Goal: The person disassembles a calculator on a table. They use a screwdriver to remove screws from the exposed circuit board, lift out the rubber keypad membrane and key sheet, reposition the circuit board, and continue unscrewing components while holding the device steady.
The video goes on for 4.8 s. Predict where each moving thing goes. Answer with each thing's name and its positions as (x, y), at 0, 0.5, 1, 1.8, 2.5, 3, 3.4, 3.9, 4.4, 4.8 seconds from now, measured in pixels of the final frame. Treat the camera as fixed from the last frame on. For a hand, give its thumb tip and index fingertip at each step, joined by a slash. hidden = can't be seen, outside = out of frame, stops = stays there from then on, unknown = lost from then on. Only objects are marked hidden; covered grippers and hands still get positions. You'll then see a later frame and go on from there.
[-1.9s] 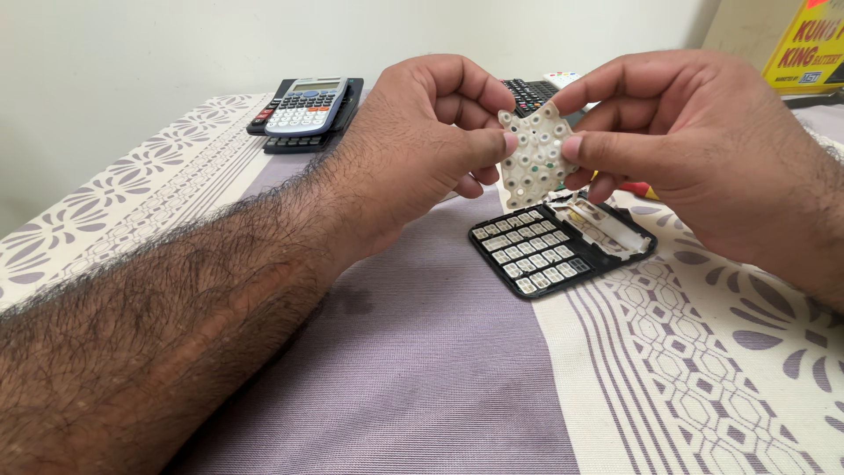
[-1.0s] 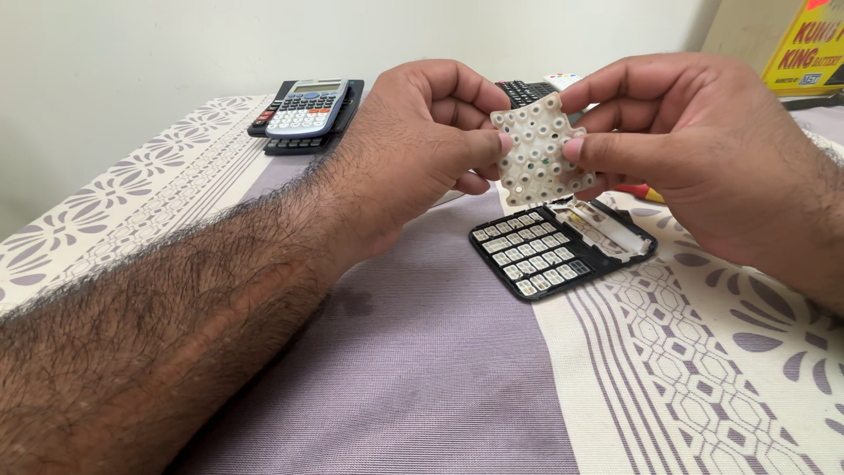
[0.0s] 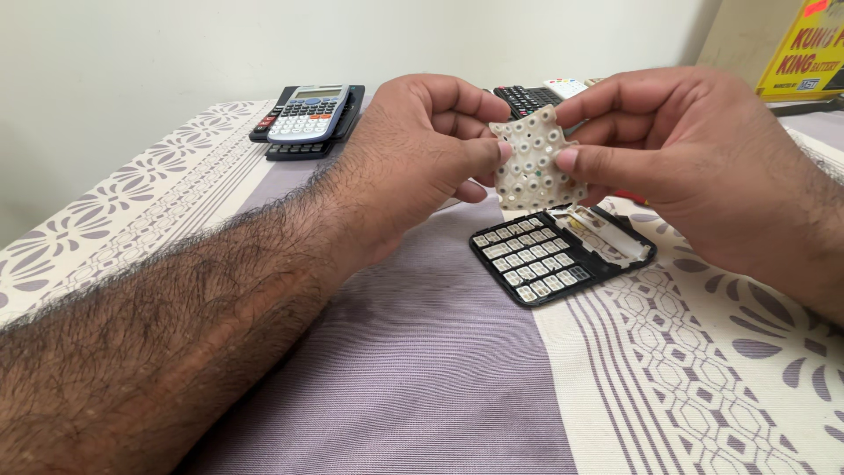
white rubber keypad membrane: (537, 161) (539, 149) (544, 156) (539, 161) (545, 170) (546, 172) (546, 173) (547, 169) (547, 168) (550, 181)
left hand: (501, 145)/(504, 120) (513, 155)/(520, 151) (497, 121)/(504, 153) (506, 133)/(507, 155) (511, 136)/(508, 164) (511, 134)/(510, 170) (511, 135)/(510, 170) (514, 136)/(510, 174) (509, 141)/(507, 159) (511, 176)/(505, 155)
right hand: (564, 162)/(547, 129) (575, 146)/(563, 145) (575, 150)/(563, 136) (579, 137)/(569, 126) (576, 143)/(574, 112) (579, 143)/(575, 112) (582, 142)/(571, 112) (583, 148)/(571, 107) (581, 136)/(569, 108) (575, 143)/(569, 127)

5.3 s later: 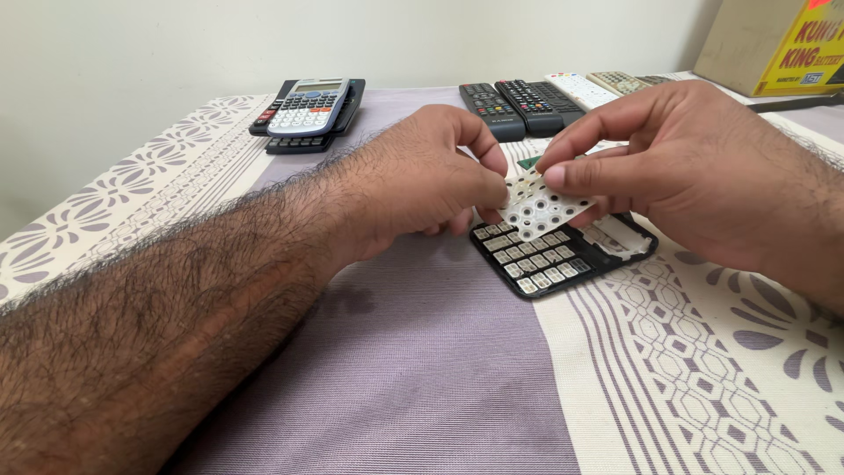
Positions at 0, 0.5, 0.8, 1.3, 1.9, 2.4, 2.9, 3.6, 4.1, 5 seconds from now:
white rubber keypad membrane: (541, 205) (543, 235) (543, 248) (541, 255) stops
left hand: (504, 201)/(501, 183) (508, 226)/(503, 211) (506, 241)/(502, 223) (514, 245)/(497, 228) (512, 244)/(498, 228) (509, 246)/(495, 231) (505, 250)/(492, 235) (490, 211)/(488, 214) (505, 220)/(483, 223) (511, 239)/(487, 226)
right hand: (554, 178)/(541, 170) (558, 203)/(550, 200) (541, 225)/(549, 220) (535, 238)/(544, 226) (534, 242)/(540, 228) (530, 243)/(540, 229) (530, 245)/(540, 231) (571, 198)/(566, 198) (555, 229)/(542, 229) (550, 235)/(542, 228)

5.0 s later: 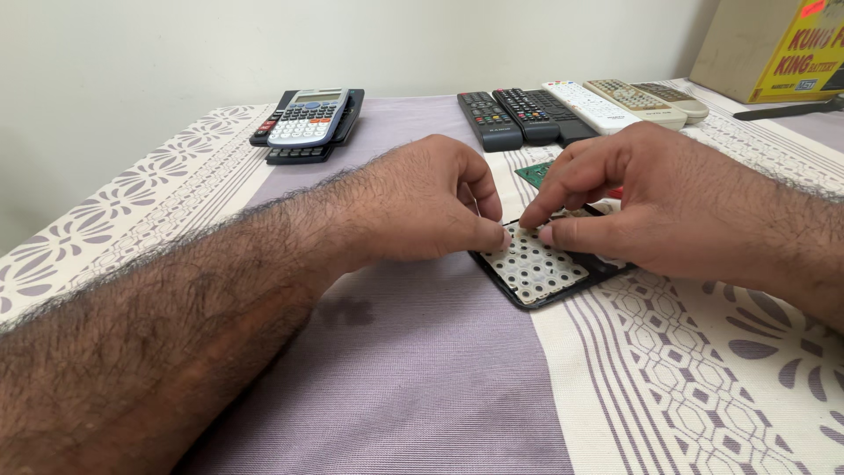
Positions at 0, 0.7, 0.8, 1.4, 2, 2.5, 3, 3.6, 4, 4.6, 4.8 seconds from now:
left hand: (506, 247)/(483, 234) (504, 252)/(481, 237) (500, 251)/(480, 238) (512, 257)/(485, 234) (513, 252)/(477, 237) (525, 274)/(484, 235) (524, 274)/(485, 235) (503, 268)/(488, 225) stops
right hand: (545, 243)/(538, 236) (561, 243)/(543, 244) (559, 248)/(533, 250) (547, 253)/(524, 251) (568, 227)/(552, 226) (549, 239)/(547, 228) (542, 246)/(542, 225) (556, 225)/(552, 212) (555, 225)/(549, 222) (554, 240)/(542, 230) (548, 239)/(541, 233)

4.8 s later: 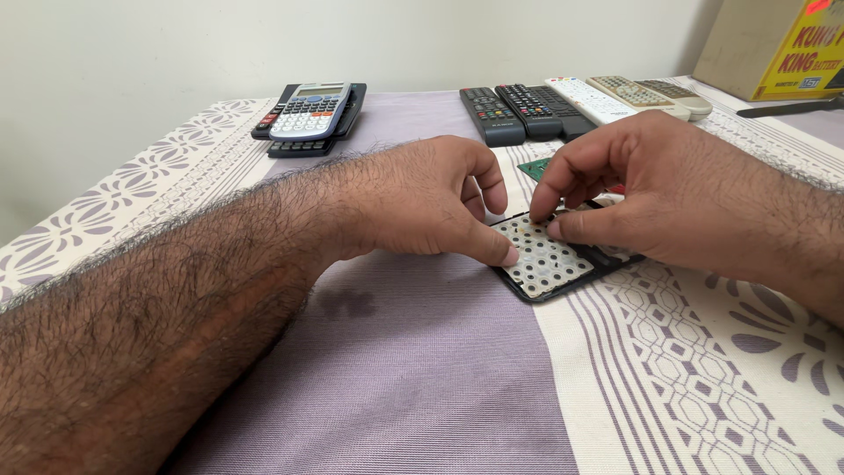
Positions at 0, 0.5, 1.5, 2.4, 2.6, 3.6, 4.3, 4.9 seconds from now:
green circuit board with LCD: (534, 170) (534, 170) (534, 170) (534, 170) (534, 170) (576, 174) (564, 172) (570, 163)
left hand: (513, 262)/(490, 220) (511, 241)/(489, 216) (521, 226)/(486, 221) (511, 211)/(483, 212) (513, 213)/(484, 213) (515, 222)/(487, 219) stops
right hand: (553, 232)/(546, 226) (586, 165)/(571, 166) (606, 193)/(577, 132) (613, 172)/(610, 147) (599, 180)/(611, 157) (617, 175)/(607, 153) (587, 184)/(616, 177) (602, 166)/(606, 137)

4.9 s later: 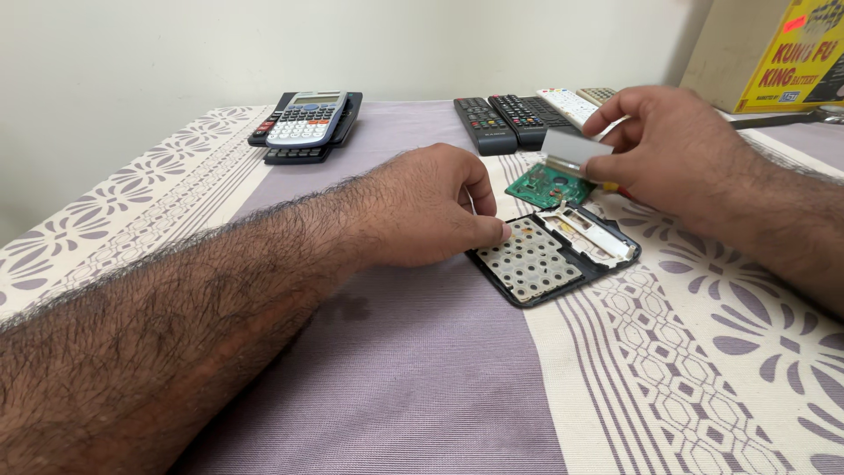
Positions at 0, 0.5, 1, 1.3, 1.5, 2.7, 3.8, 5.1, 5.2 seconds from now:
green circuit board with LCD: (559, 173) (571, 122) (565, 128) (548, 138) (539, 139) (514, 171) (530, 213) (540, 247) (541, 247)
left hand: (508, 233)/(475, 229) (510, 234)/(476, 230) (477, 208)/(477, 203) (494, 165)/(481, 151) (484, 149)/(482, 158) (467, 132)/(485, 145) (473, 190)/(493, 186) (507, 221)/(490, 226) (507, 225)/(487, 229)
right hand: (589, 174)/(594, 147) (601, 112)/(600, 95) (597, 117)/(593, 98) (583, 121)/(577, 103) (575, 127)/(568, 110) (551, 195)/(525, 110) (560, 258)/(507, 183) (574, 282)/(526, 212) (577, 281)/(532, 214)

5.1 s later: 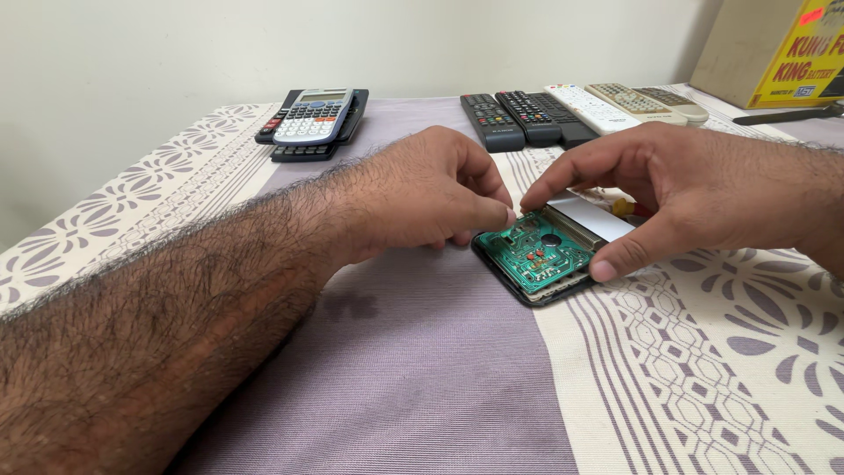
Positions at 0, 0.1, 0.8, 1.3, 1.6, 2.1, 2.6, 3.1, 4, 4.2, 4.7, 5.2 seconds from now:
left hand: (517, 218)/(499, 223) (516, 222)/(496, 227) (518, 233)/(495, 232) (509, 221)/(498, 227) (529, 247)/(499, 228) stops
right hand: (585, 280)/(536, 210) (588, 279)/(541, 212) (600, 278)/(538, 228) (602, 273)/(542, 223) (598, 274)/(538, 225) (607, 269)/(559, 240) (602, 274)/(557, 245) (602, 273)/(556, 244) (589, 270)/(556, 247) (587, 276)/(564, 251) (596, 286)/(561, 250) (586, 294)/(552, 250)

